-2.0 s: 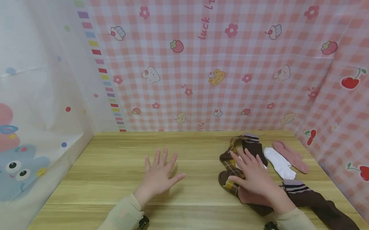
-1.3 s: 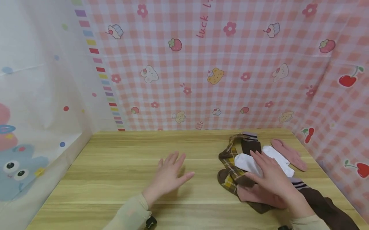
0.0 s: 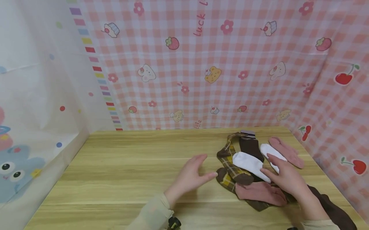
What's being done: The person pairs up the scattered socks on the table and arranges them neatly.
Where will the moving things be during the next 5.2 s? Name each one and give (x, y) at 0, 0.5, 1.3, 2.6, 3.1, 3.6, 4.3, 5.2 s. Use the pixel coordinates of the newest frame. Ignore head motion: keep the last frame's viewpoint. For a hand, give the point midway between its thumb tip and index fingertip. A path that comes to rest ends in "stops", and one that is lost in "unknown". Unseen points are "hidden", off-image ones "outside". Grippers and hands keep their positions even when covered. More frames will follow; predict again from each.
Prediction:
white ankle sock: (249, 164) (249, 164) (249, 164) (251, 163) (250, 164) (250, 166) (251, 168) (241, 161)
left hand: (210, 161) (215, 163) (226, 163) (232, 155) (233, 149) (234, 148) (236, 154) (226, 147)
right hand: (259, 160) (256, 164) (257, 165) (254, 158) (254, 160) (254, 164) (254, 164) (243, 152)

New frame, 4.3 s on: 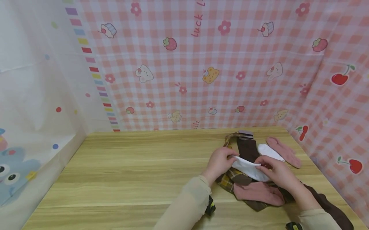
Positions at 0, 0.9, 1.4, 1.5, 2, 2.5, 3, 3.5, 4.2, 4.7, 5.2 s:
white ankle sock: (248, 168) (239, 161) (231, 157) (230, 156) (221, 154) (210, 152) (201, 154) (195, 158) (193, 160) stops
left hand: (234, 154) (224, 148) (216, 144) (214, 143) (206, 142) (196, 141) (187, 144) (182, 147) (180, 150) (179, 150) (177, 148)
right hand: (252, 164) (241, 152) (234, 148) (233, 147) (224, 146) (213, 144) (204, 145) (198, 148) stops

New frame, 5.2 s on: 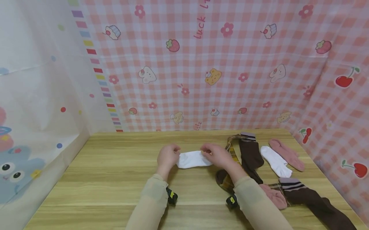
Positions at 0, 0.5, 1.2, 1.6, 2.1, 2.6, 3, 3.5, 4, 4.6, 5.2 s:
left hand: (179, 149) (181, 146) (186, 147) (190, 149) (195, 152) (202, 156) (207, 159) (213, 161) (219, 162) (223, 165) (228, 169)
right hand: (200, 150) (205, 150) (212, 150) (218, 150) (230, 153) (245, 154) (255, 154) (265, 151) (269, 151) (279, 163) (280, 167)

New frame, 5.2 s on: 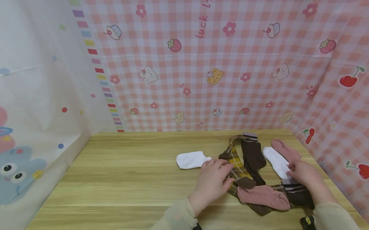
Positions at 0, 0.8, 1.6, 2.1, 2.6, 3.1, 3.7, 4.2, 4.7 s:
white ankle sock: (278, 162) (278, 158) (264, 155) (246, 162) (248, 173) (250, 178) stops
left hand: (230, 170) (235, 171) (232, 165) (225, 159) (223, 158) (224, 159) (226, 160) (226, 163) (229, 166)
right hand: (283, 168) (282, 154) (265, 148) (249, 154) (251, 164) (256, 170) (257, 169) (256, 172) (255, 175)

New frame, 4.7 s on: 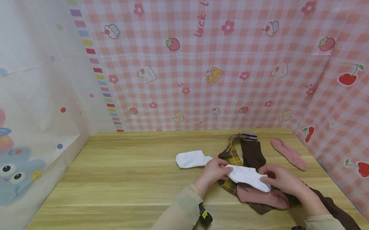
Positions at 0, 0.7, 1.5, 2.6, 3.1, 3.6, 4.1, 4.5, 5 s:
white ankle sock: (248, 176) (245, 167) (237, 160) (221, 153) (210, 150) (201, 149) (196, 154) (196, 157) (195, 159)
left hand: (228, 165) (224, 159) (215, 153) (201, 146) (191, 144) (183, 144) (179, 150) (179, 154) (178, 157)
right hand: (254, 174) (255, 163) (248, 156) (233, 150) (223, 145) (213, 144) (207, 148) (206, 150) (205, 152)

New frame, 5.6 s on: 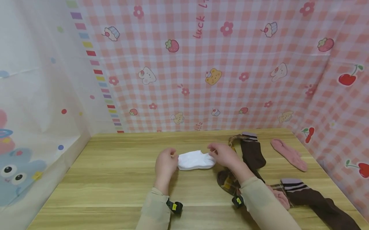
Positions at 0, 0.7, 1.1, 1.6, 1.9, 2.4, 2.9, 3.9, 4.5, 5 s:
white ankle sock: (196, 160) (196, 160) (195, 159) (194, 160) (194, 160) (194, 159) (193, 151) (194, 143) stops
left hand: (177, 151) (186, 154) (189, 164) (189, 170) (189, 171) (188, 172) (188, 166) (189, 156) (191, 153) (187, 145)
right hand: (206, 149) (204, 154) (204, 160) (204, 166) (204, 169) (204, 169) (202, 159) (200, 151) (200, 149) (204, 144)

